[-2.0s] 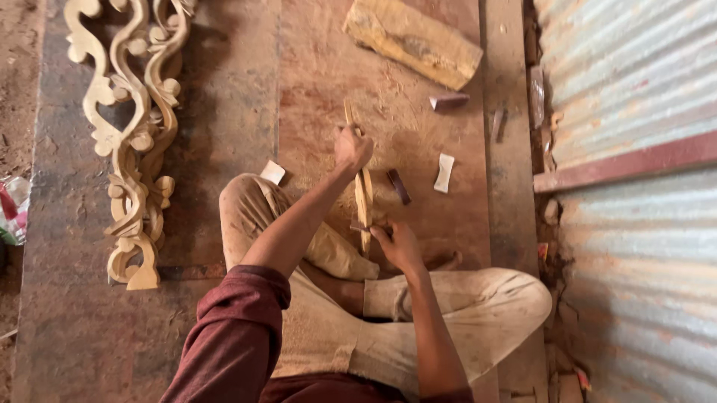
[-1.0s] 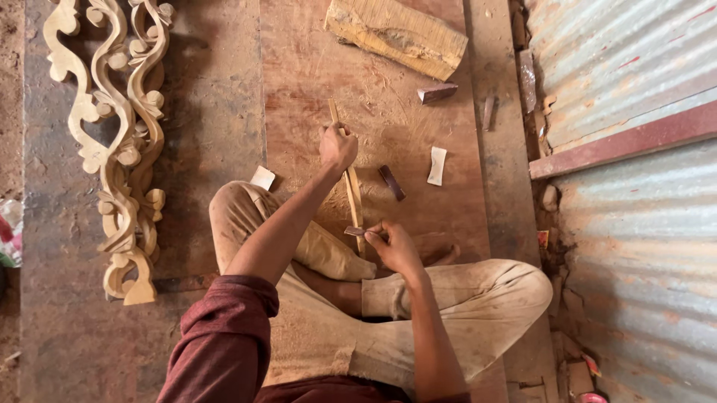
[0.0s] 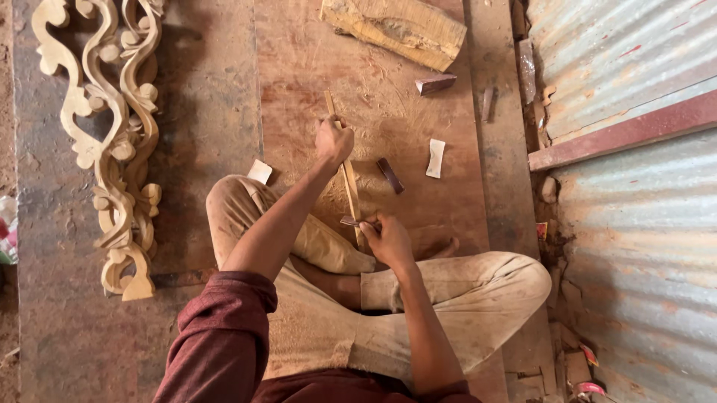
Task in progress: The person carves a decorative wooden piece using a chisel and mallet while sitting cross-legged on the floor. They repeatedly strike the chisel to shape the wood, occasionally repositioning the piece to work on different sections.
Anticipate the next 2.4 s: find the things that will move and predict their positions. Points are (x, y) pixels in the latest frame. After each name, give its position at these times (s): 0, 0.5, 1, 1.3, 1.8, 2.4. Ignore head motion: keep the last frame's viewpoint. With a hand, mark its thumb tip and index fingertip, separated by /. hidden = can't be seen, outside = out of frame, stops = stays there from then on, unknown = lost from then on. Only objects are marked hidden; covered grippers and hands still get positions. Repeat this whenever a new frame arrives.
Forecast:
small folded brown sandpaper: (351, 222) (351, 221) (349, 223) (356, 216) (363, 212) (363, 213)
left hand: (343, 133)/(345, 123) (346, 131)/(345, 122) (343, 128)/(343, 120) (355, 119)/(346, 111) (350, 108)/(348, 108) (351, 108)/(347, 108)
right hand: (361, 224)/(368, 225) (361, 225)/(368, 226) (362, 227)/(369, 226) (367, 220)/(374, 219) (374, 215)/(376, 212) (374, 216)/(375, 215)

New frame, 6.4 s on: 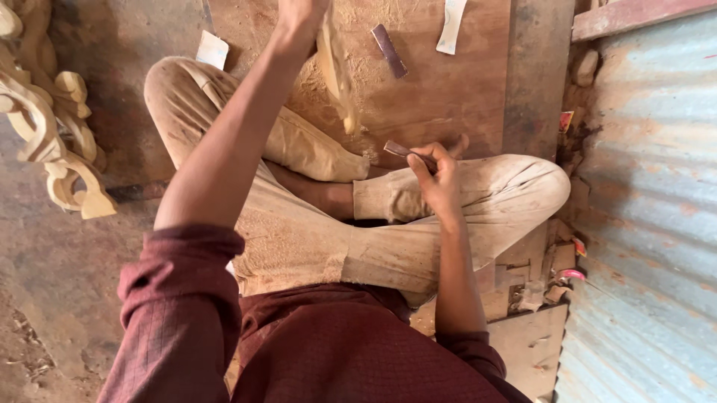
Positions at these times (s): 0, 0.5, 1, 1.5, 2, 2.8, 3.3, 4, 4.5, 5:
carved wooden leaf ornament: hidden (313, 39) (220, 77) (262, 85) (267, 83) (288, 77) stops
small folded brown sandpaper: (399, 150) (388, 147) (392, 120) (325, 114) (371, 121) (381, 99) (371, 95) (359, 102) (363, 102) (389, 92)
right hand: (408, 154)/(410, 154) (399, 154)/(404, 150) (394, 140)/(388, 135) (328, 123)/(333, 121) (377, 126)/(368, 119) (382, 101)/(384, 106) (357, 98)/(364, 102) (351, 102)/(359, 103) (358, 102)/(365, 102) (382, 95)/(382, 98)

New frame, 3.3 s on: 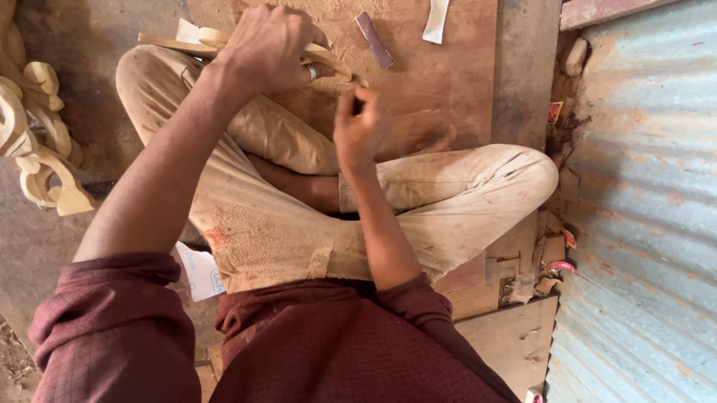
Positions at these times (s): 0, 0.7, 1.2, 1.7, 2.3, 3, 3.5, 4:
carved wooden leaf ornament: (269, 65) (277, 67) (271, 66) (273, 65) (290, 52) (282, 38) (284, 45) (289, 46)
small folded brown sandpaper: (356, 85) (344, 93) (349, 93) (374, 82) (369, 69) (355, 57) stops
left hand: (290, 57)/(308, 43) (311, 64)/(303, 49) (297, 56)/(305, 48) (315, 59)/(301, 47) (335, 51)/(330, 17) (337, 25)/outside (331, 28)/outside (327, 10)/outside
right hand: (342, 88)/(350, 92) (336, 93)/(344, 94) (344, 93)/(351, 93) (367, 85)/(368, 88) (359, 68)/(364, 53) (355, 68)/(359, 53) (346, 57)/(358, 45) (350, 70)/(356, 60)

